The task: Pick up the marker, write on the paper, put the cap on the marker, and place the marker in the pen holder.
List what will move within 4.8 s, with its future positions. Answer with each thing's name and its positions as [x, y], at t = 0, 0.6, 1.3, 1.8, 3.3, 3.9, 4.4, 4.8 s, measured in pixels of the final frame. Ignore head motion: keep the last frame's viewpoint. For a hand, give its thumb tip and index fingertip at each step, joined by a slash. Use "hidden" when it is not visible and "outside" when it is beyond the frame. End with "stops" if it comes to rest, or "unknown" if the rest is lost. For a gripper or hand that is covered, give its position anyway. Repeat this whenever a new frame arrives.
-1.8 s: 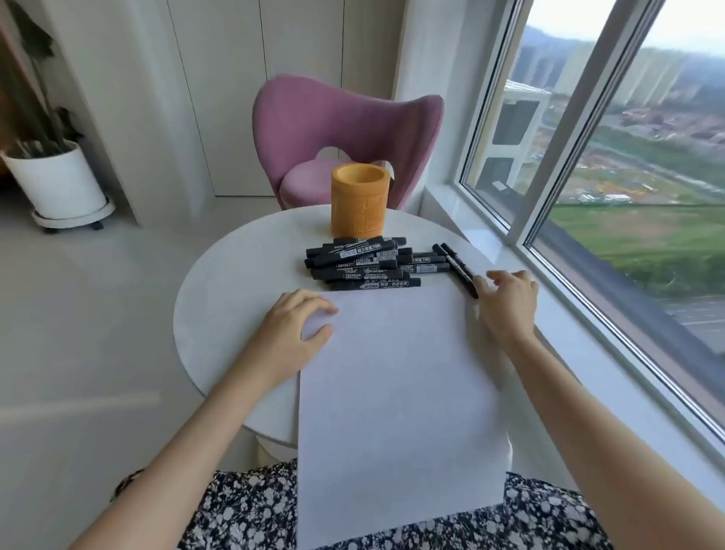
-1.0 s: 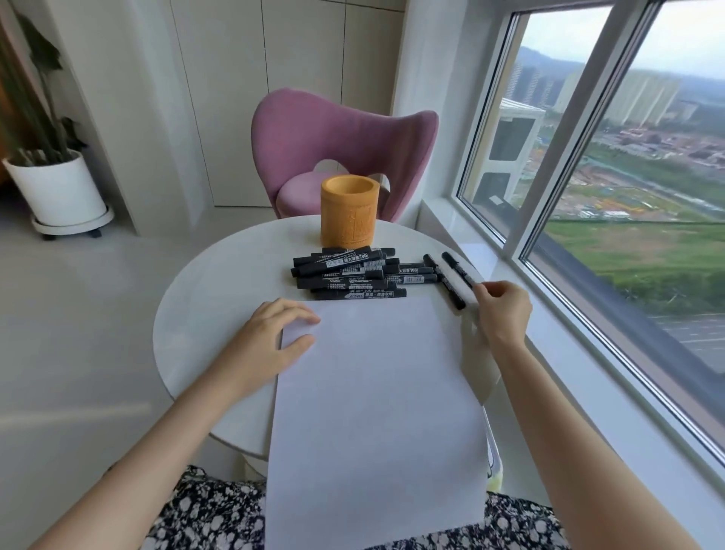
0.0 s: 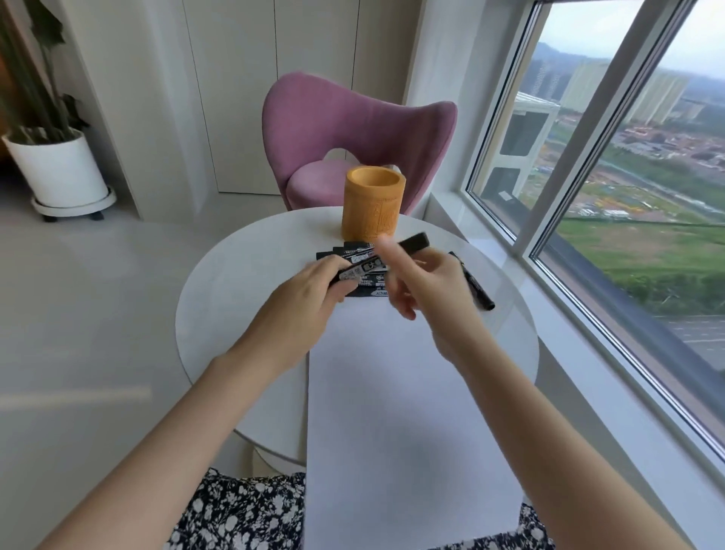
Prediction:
black marker: [379, 260] [367, 260] [366, 272] [367, 279] stops
black marker cap: [339, 277] [321, 289] [300, 320] stops
left hand: [353, 274]/[355, 272] [348, 275]/[361, 281] [315, 324]/[326, 304] [313, 331]/[310, 321] stops
right hand: [378, 240]/[387, 284] [340, 255]/[356, 274] [337, 272]/[341, 289] [345, 276]/[351, 287] [338, 280]/[344, 292] [341, 279]/[350, 291] [336, 278]/[342, 292] [339, 281]/[345, 293]

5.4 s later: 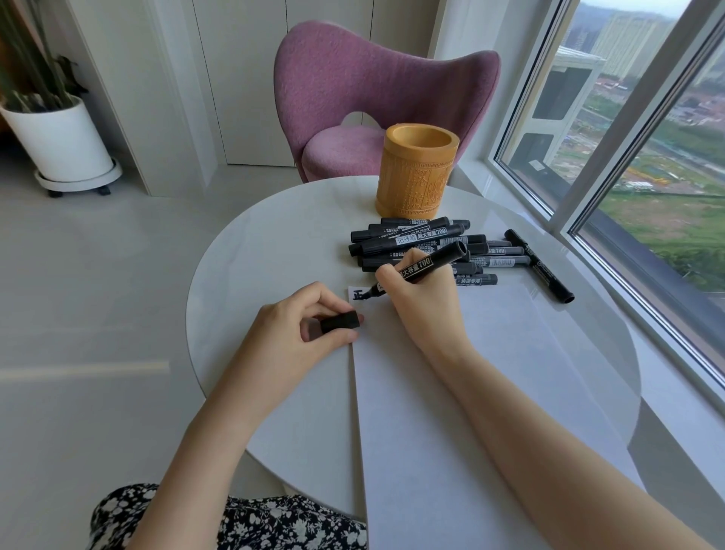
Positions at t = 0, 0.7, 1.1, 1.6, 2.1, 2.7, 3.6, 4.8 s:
black marker: [417, 269] [429, 256] [451, 260] [444, 275] [428, 256] [472, 116] [414, 129] [414, 129]
black marker: [539, 266] [539, 266] [539, 266] [539, 266] [539, 266] hidden hidden [462, 247]
black marker cap: [340, 322] [339, 317] [345, 293] [384, 306] [376, 264] [484, 71] [412, 116] [412, 116]
left hand: [357, 333]/[350, 320] [359, 326]/[351, 312] [363, 302]/[357, 287] [407, 318]/[401, 299] [401, 262]/[397, 260] [409, 252]/[407, 246] [393, 271]/[398, 259] [431, 278]/[419, 195]
right hand: [384, 269]/[399, 281] [393, 253]/[415, 265] [411, 245]/[453, 266] [411, 271]/[441, 284] [434, 227]/[445, 299] [454, 121]/[471, 115] [452, 122]/[455, 120] [504, 270]/[501, 269]

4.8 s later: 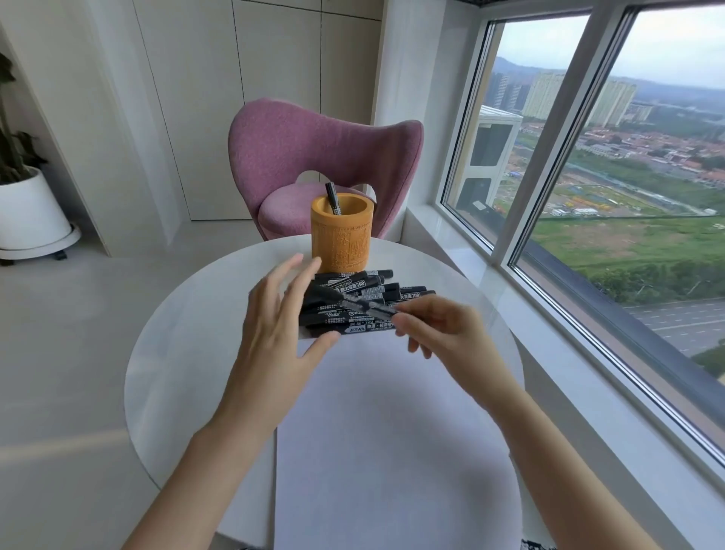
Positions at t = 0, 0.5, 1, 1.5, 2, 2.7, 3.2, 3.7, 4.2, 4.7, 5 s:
black marker: [357, 302] [353, 322] [346, 330] [345, 336] [359, 305] [343, 315] stops
black marker cap: [325, 293] [321, 335] [301, 353] [301, 358] [270, 370] [272, 376] stops
left hand: [336, 329]/[319, 264] [338, 333]/[334, 330] [337, 337]/[325, 356] [341, 345]/[335, 338] [287, 378]/[291, 364] stops
right hand: [396, 317]/[393, 316] [381, 298]/[372, 321] [360, 305]/[358, 318] [320, 316]/[341, 327] [315, 305]/[323, 323] [313, 310]/[329, 334] [309, 312]/[323, 336] [317, 313]/[326, 340] stops

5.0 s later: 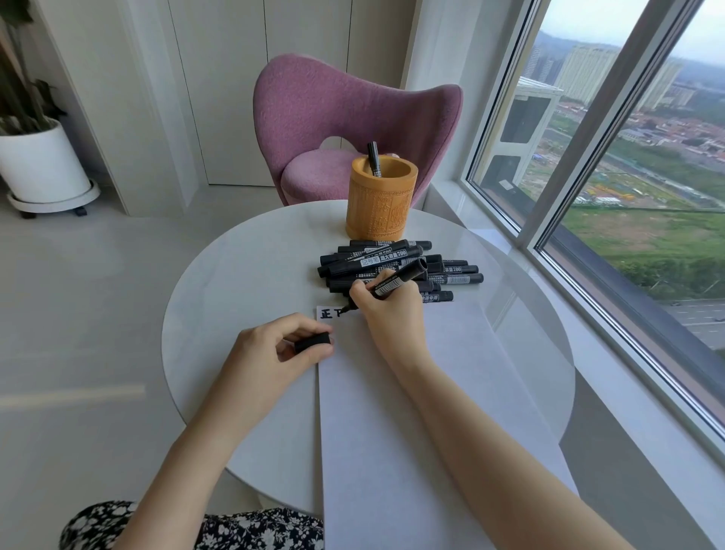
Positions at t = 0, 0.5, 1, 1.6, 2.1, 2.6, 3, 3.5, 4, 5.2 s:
black marker: [387, 285] [384, 285] [387, 286] [388, 285] [397, 284] [404, 281] [395, 290] [391, 290] [385, 280] [405, 132]
black marker cap: [313, 341] [313, 342] [312, 342] [313, 342] [314, 341] [308, 322] [315, 318] [334, 314] [335, 293] [413, 101]
left hand: [329, 350]/[334, 334] [330, 349]/[333, 334] [329, 349]/[333, 333] [329, 349]/[334, 333] [330, 349]/[335, 333] [324, 325]/[325, 304] [334, 325]/[321, 310] [355, 322]/[339, 313] [350, 289]/[353, 283] [364, 284]/[369, 280]
right hand: [359, 283]/[371, 304] [351, 281]/[367, 304] [356, 285]/[368, 306] [359, 287]/[372, 303] [363, 282]/[378, 299] [359, 274]/[396, 293] [352, 285]/[384, 304] [346, 287]/[366, 304] [364, 259]/[368, 320] [398, 131]/[403, 133]

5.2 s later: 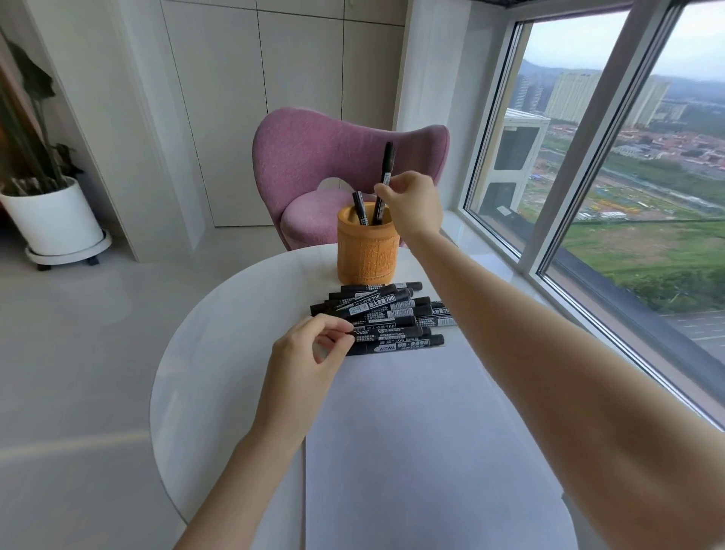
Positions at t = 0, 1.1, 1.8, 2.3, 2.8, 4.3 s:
black marker: [384, 184] [362, 209] stops
black marker: hidden [369, 335] [373, 329] [379, 337] [392, 331] [385, 338]
black marker cap: [390, 155] [359, 199] stops
black marker cap: hidden [333, 338] [333, 336] [334, 365] [304, 377] [308, 399]
left hand: [350, 335]/[354, 331] [331, 353]/[334, 329] [349, 336]/[342, 328] [358, 350]/[358, 366] [349, 353]/[341, 358] [329, 405]/[321, 394]
right hand: [379, 182]/[385, 182] [387, 336]/[385, 321] [386, 317]/[384, 320] [364, 320]/[375, 348] [369, 323]/[386, 342] [359, 328]/[372, 368]

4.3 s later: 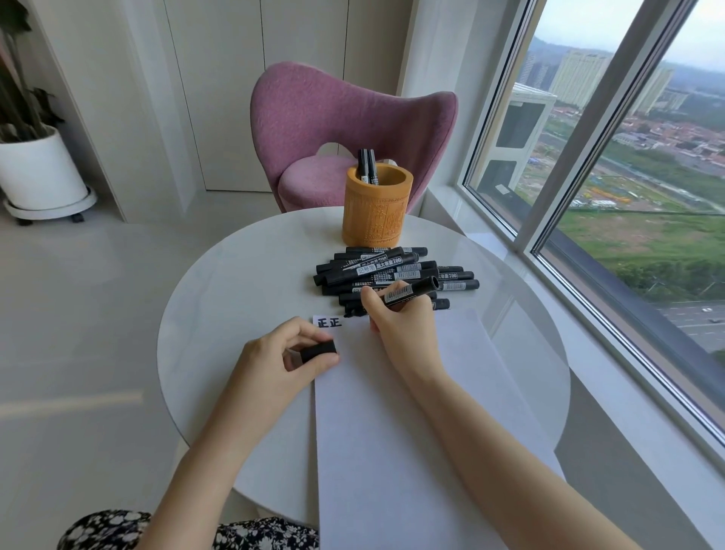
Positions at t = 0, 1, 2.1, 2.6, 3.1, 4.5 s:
right hand: [368, 286]/[382, 324] [373, 290]/[383, 320] [371, 294]/[382, 314] [371, 291]/[382, 317] [367, 293]/[375, 316] [377, 299]/[393, 315]

